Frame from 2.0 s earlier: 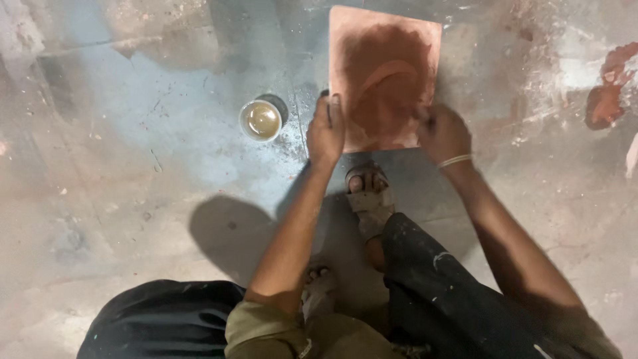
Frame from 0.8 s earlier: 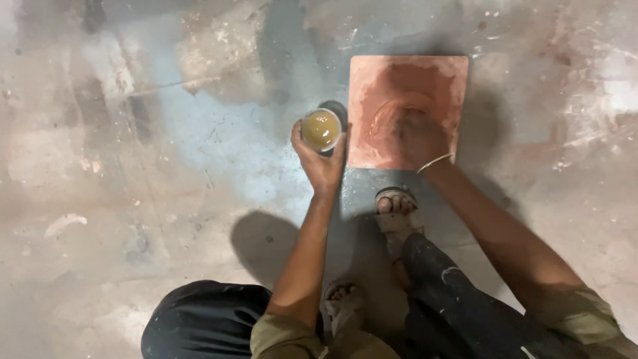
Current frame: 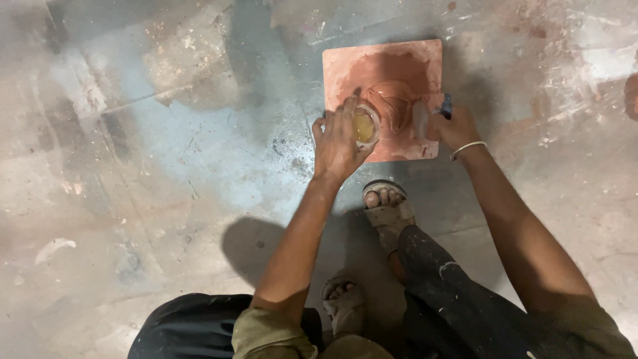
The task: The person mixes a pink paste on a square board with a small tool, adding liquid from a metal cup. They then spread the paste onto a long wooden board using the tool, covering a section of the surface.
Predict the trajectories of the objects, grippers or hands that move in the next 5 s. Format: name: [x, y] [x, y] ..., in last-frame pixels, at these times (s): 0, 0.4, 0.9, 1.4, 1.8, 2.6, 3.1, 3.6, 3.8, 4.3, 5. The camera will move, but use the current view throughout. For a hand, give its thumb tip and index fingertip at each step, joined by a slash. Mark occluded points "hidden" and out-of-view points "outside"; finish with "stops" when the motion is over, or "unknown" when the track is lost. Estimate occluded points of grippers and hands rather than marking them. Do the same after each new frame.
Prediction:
small cup of yellowish liquid: [361, 125] [362, 125] [359, 121] [288, 132] [286, 138] stops
small putty scraper: [431, 115] [426, 117] [395, 119] [384, 116] [395, 100] [374, 112] [408, 121] [397, 99] [376, 137] [402, 90] [363, 128]
left hand: [373, 148]/[352, 97] [373, 146]/[356, 92] [373, 139]/[342, 90] [308, 135]/[262, 121] [315, 167]/[285, 159] [343, 177]/[330, 153] [351, 169]/[331, 147] [351, 172]/[334, 148] [349, 172]/[331, 148] [348, 173]/[333, 147] [345, 178]/[331, 151]
right hand: [437, 115]/[438, 127] [430, 116]/[429, 123] [396, 115]/[409, 119] [381, 134]/[386, 121] [399, 114]/[411, 105] [373, 136]/[367, 129] [399, 138]/[419, 118] [393, 103]/[390, 97] [383, 135]/[381, 127] [400, 100]/[408, 95] [367, 155]/[356, 153]

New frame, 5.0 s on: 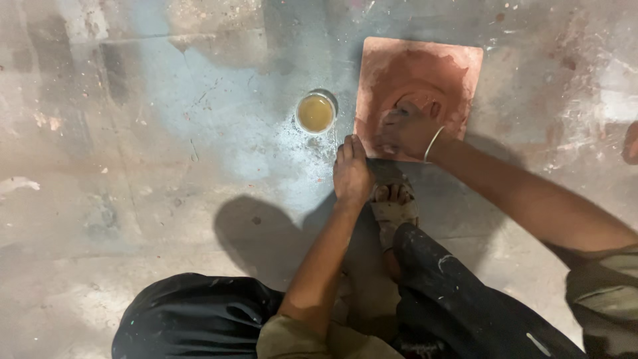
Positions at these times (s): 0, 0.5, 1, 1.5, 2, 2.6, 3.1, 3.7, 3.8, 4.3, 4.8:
small putty scraper: [393, 120] [405, 83] [418, 141] [404, 125] [428, 98] [411, 109] [442, 107] [413, 131] [421, 109] [440, 87] [415, 118]
left hand: [362, 167]/[354, 137] [369, 167]/[355, 139] stops
right hand: [391, 148]/[380, 143] [409, 91]/[403, 82] [411, 133]/[413, 132] [410, 123]/[407, 115] [419, 116]/[434, 106] [400, 123]/[396, 114] [433, 130]/[440, 119] [416, 132]/[409, 124] [417, 115]/[412, 106] [437, 82]/[442, 86] [410, 150]/[402, 142]

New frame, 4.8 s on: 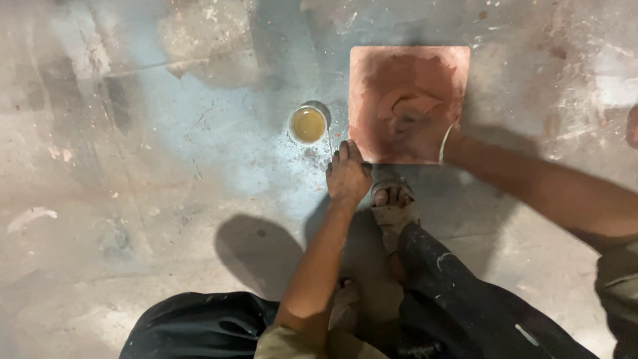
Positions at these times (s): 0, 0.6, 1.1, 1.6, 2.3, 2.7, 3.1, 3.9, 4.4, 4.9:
small cup of yellowish liquid: [308, 125] [308, 125] [308, 125] [314, 121] [378, 115] [381, 112] [359, 110] [311, 126] stops
small putty scraper: [405, 122] [429, 131] [398, 133] [407, 108] [452, 100] [446, 106] [410, 123] [396, 119] [369, 121] [430, 110]
left hand: [364, 169]/[347, 141] [365, 166]/[349, 141] [333, 151]/[297, 143] [337, 123]/[292, 104] [381, 139]/[372, 92] [387, 130]/[378, 87] [380, 122]/[345, 90] [336, 157]/[303, 147] [362, 156]/[348, 150] [363, 143]/[351, 140]
right hand: [403, 153]/[394, 147] [403, 133]/[418, 124] [400, 138]/[402, 129] [407, 122]/[411, 115] [450, 99]/[457, 116] [449, 108]/[452, 114] [407, 117]/[413, 118] [399, 125]/[402, 120] [370, 128]/[374, 119] [432, 121]/[434, 111]

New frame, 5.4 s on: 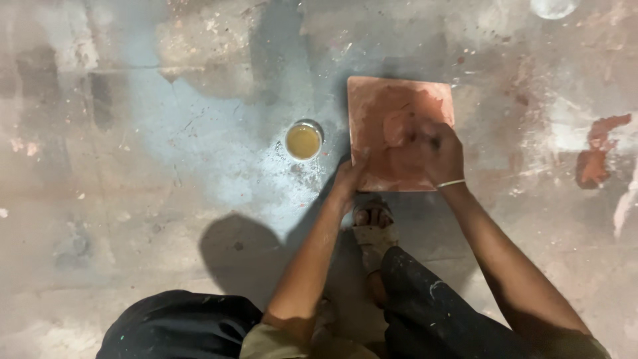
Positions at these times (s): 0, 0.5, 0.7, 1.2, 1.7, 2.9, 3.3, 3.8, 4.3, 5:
square pink mixing board: [401, 135] [432, 96] [504, 33] hidden hidden hidden hidden hidden hidden hidden
small putty scraper: [423, 136] [475, 119] [614, 163] hidden hidden hidden hidden hidden hidden hidden
left hand: [364, 154]/[371, 163] [391, 149]/[397, 170] [395, 151]/[403, 228] unknown
right hand: [424, 136]/[427, 136] [485, 142]/[462, 113] outside/[568, 115] unknown

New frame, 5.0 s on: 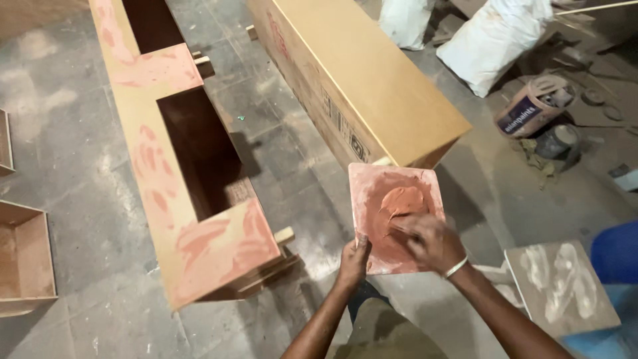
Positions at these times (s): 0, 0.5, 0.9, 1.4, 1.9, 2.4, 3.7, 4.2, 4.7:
square pink mixing board: [398, 217] [397, 127] [396, 98] [389, 90] [388, 98] [382, 74] stops
small putty scraper: [402, 229] [393, 112] [394, 60] [383, 29] [391, 44] [437, 96] [435, 123] [433, 115] [414, 139]
left hand: [364, 235]/[366, 252] [364, 111]/[367, 125] [366, 64]/[362, 76] [364, 41]/[361, 48] [358, 57]/[353, 63] [387, 56]/[395, 51] [416, 109]/[426, 99] stops
right hand: [409, 237]/[398, 223] [397, 119]/[389, 107] [393, 60]/[390, 56] [381, 32]/[379, 25] [387, 48]/[388, 43] [440, 101]/[442, 96] [435, 128]/[433, 119] [432, 117]/[432, 114] [411, 143]/[410, 135]

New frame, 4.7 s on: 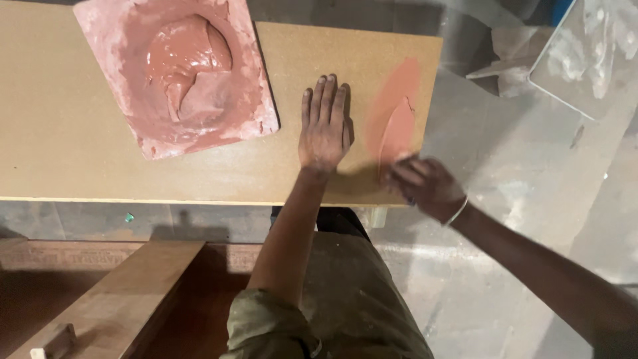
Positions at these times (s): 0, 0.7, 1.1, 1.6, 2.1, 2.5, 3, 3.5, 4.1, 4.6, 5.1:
small putty scraper: [398, 177] [385, 202] [394, 213] [378, 202] [324, 209] [373, 201] [403, 199] [403, 195] [361, 222] [297, 202] [268, 219]
left hand: [342, 118]/[338, 84] [338, 115]/[337, 83] [340, 118]/[339, 87] [342, 119]/[343, 87] [346, 134]/[363, 110] [345, 146]/[362, 124] [347, 147]/[366, 126] [348, 146]/[368, 125] [347, 148]/[366, 127] [346, 144]/[364, 125] [269, 180]/[291, 164]
right hand: [402, 188]/[386, 177] [387, 207]/[375, 194] [397, 211]/[382, 197] [380, 214]/[371, 195] [323, 220]/[331, 200] [368, 205]/[375, 196] [391, 212]/[403, 196] [397, 208]/[405, 192] [357, 237]/[367, 216] [296, 209]/[304, 198] [275, 231]/[276, 211]

